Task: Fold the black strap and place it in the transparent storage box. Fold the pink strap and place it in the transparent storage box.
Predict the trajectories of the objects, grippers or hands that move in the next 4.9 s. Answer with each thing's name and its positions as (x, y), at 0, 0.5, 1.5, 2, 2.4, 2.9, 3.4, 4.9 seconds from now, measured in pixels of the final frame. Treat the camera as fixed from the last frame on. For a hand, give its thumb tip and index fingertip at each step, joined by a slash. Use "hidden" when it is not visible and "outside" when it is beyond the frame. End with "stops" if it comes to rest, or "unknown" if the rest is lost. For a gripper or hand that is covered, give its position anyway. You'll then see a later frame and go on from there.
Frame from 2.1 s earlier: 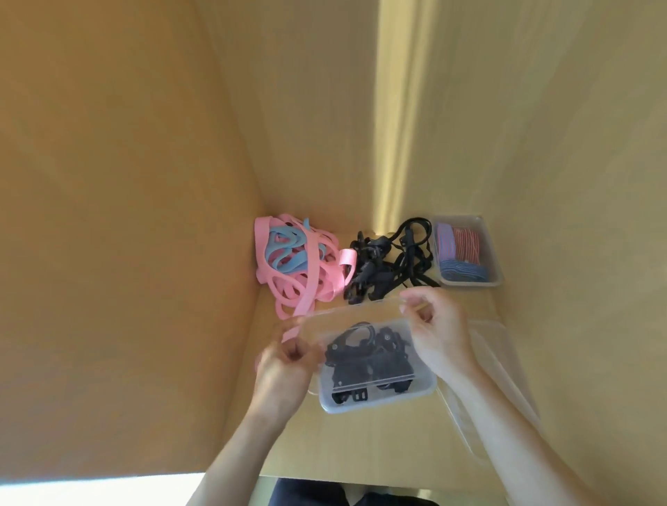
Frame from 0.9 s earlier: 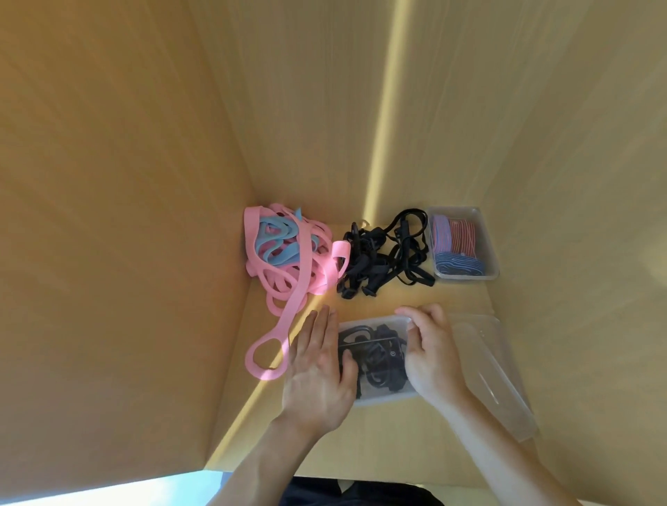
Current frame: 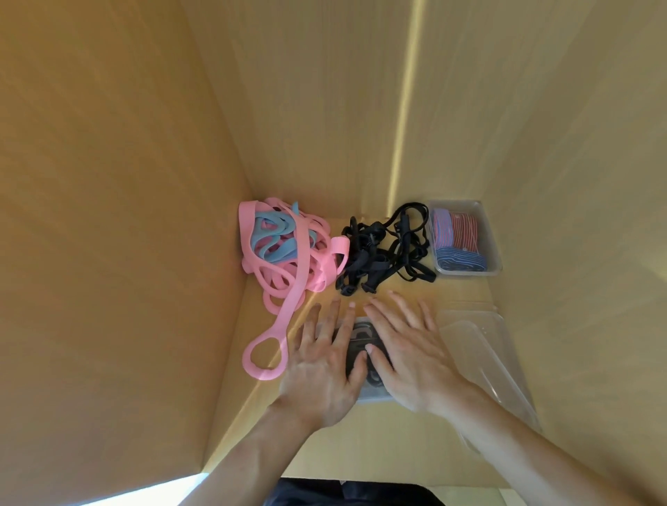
clear plastic lid: (365, 357) (369, 364) (361, 339) (385, 325) (399, 293) (505, 213) (483, 209) (522, 209)
clear box filled with black straps: (366, 363) (366, 363) (359, 345) (375, 344) (390, 316) (495, 223) (478, 217) (512, 220)
black strap with hooks: (364, 257) (364, 257) (364, 257) (364, 257) (364, 257) (364, 257) (366, 252) (413, 172)
left hand: (363, 352)/(350, 304) (357, 342)/(350, 301) (314, 313)/(327, 295) (356, 311)/(346, 265) (355, 270)/(371, 272) (346, 265)/(360, 260) (347, 275)/(342, 236) (415, 64)/(421, 70)
right hand: (368, 342)/(364, 302) (348, 386)/(357, 309) (346, 373)/(365, 288) (368, 315)/(370, 284) (385, 372)/(393, 285) (455, 268)/(480, 220) (441, 261)/(457, 211) (412, 76)/(398, 91)

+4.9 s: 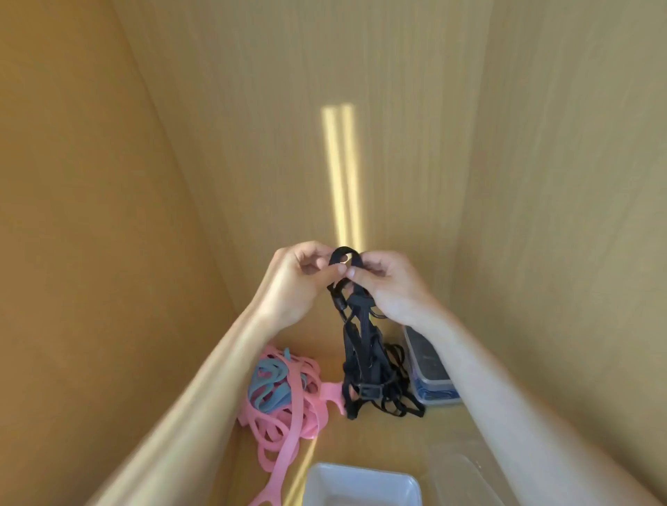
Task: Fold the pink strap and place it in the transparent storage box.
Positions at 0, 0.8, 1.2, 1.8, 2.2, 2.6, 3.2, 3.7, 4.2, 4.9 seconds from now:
black strap with hooks: (360, 329) (353, 301) (352, 299) (375, 281) (361, 287) (380, 275) (412, 266) (396, 267) (395, 251) (372, 259)
black strap with hooks: (393, 386) (381, 385) (378, 389) (379, 413) (379, 413) (379, 413) (380, 396) (371, 408) stops
left hand: (345, 267)/(346, 273) (346, 274)/(347, 266) (327, 258)/(355, 250) (330, 210)/(327, 208) (350, 199)/(348, 188) (357, 344)/(354, 310) (373, 343)/(381, 343) (346, 375)/(351, 333) (384, 322)/(392, 328) (253, 328)/(262, 341)
right hand: (348, 268)/(341, 277) (369, 249)/(355, 250) (358, 273)/(356, 274) (365, 288)/(363, 278) (345, 236)/(341, 228) (383, 165)/(381, 180) (403, 152)/(402, 165) (394, 147)/(390, 160) (432, 112)/(421, 127) (486, 109)/(477, 118)

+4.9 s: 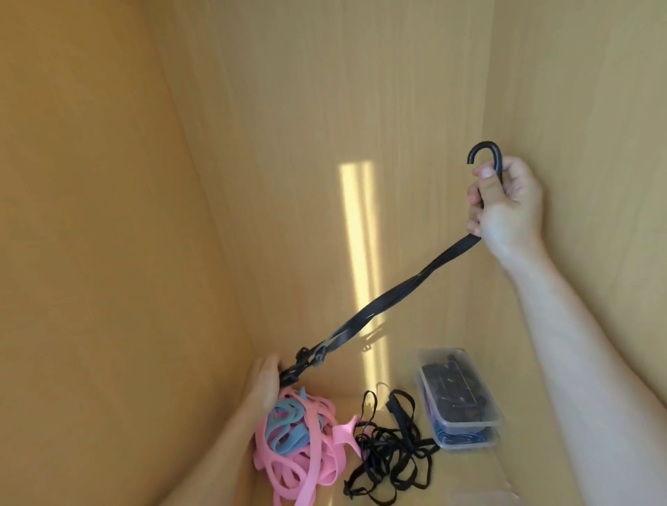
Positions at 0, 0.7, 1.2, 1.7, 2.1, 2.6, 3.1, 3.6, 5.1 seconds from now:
black strap with hooks: (388, 299) (426, 313) (408, 327) (410, 317) (377, 305) (336, 272) (341, 252) (344, 250) (369, 326)
left hand: (273, 365)/(282, 379) (321, 342)/(335, 360) (339, 253)/(356, 208) (352, 239)/(360, 243) (337, 232)/(352, 215) (299, 159)/(286, 144) (283, 147)/(264, 141) (304, 184)/(317, 191) (362, 326)/(365, 327)
right hand: (487, 168)/(479, 176) (493, 180)/(483, 178) (381, 257)/(370, 262) (376, 268)/(376, 266) (355, 254)/(350, 266) (321, 198)/(323, 219) (323, 165)/(325, 182) (336, 260)/(354, 282) (380, 305)/(381, 310)

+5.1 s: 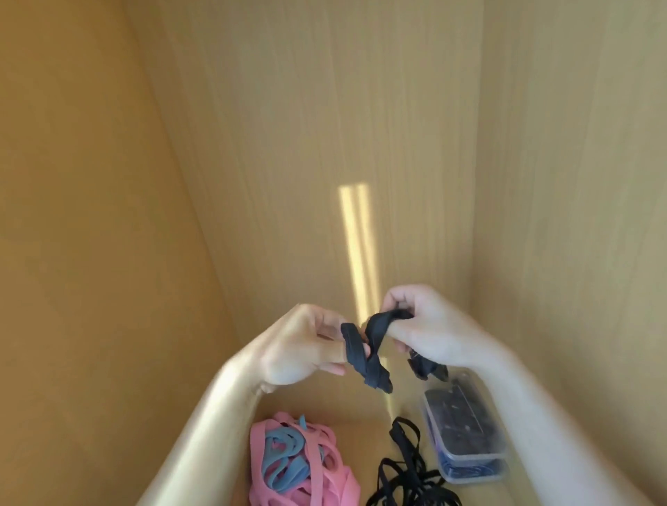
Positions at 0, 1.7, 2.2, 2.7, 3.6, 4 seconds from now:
black strap with hooks: (373, 349) (335, 305) (359, 351) (390, 409) (371, 400) (387, 466)
left hand: (365, 350)/(369, 351) (310, 303)/(301, 295) unknown
right hand: (384, 327)/(386, 333) (351, 342)/(348, 339) unknown

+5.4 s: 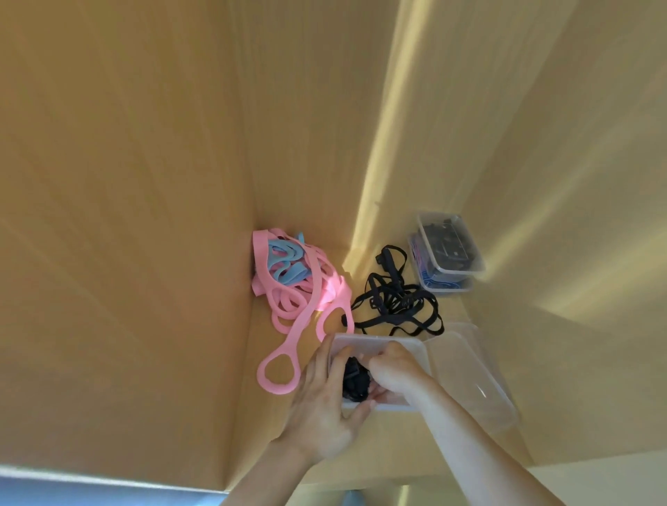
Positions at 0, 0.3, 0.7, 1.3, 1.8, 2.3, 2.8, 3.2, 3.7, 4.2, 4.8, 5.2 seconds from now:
black strap with hooks: (356, 380) (352, 378) (361, 376) (369, 369) (369, 369) hidden hidden hidden hidden hidden hidden hidden
black strap with hooks: (396, 299) (396, 299) (382, 291) (405, 269) (442, 207) (471, 194) (488, 176) (491, 139) (486, 113) (548, 38) outside outside
left hand: (373, 397)/(352, 341) (371, 398)/(357, 352) (376, 400)/(361, 358) (365, 324)/(367, 312) (438, 214)/(427, 193) (439, 131)/(432, 146) (488, 133)/(493, 130) (500, 112)/(499, 85) (539, 61)/(525, 20) outside outside outside
right hand: (364, 354)/(367, 366) (365, 356)/(365, 369) (389, 287)/(394, 291) (413, 231)/(406, 239) (480, 126)/(471, 128) (568, 67)/(548, 79) outside/(552, 11) (552, 18)/(540, 33) (521, 10)/(519, 28) outside outside outside

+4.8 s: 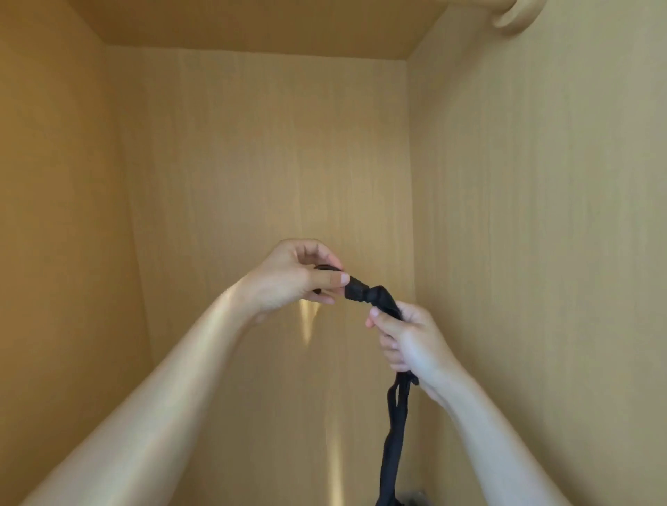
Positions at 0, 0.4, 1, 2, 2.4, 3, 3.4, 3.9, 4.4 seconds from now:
black strap with hooks: (391, 339) (385, 307) (362, 328) (371, 326) (344, 310) (369, 367) (340, 322) (307, 336) (350, 363)
left hand: (347, 280)/(339, 275) (342, 304)/(344, 298) (301, 289)/(306, 273) (322, 315)/(330, 311) (320, 281)/(316, 267) (335, 361)/(348, 358) (303, 307)/(304, 299) (287, 320)/(292, 319) (323, 352)/(325, 351)
right hand: (369, 309)/(371, 330) (362, 293)/(371, 311) (365, 317)/(356, 346) (374, 333)/(372, 302) (323, 355)/(312, 368) (372, 330)/(377, 334) (351, 354)/(354, 359) (362, 365)/(346, 375) (379, 366)/(363, 364)

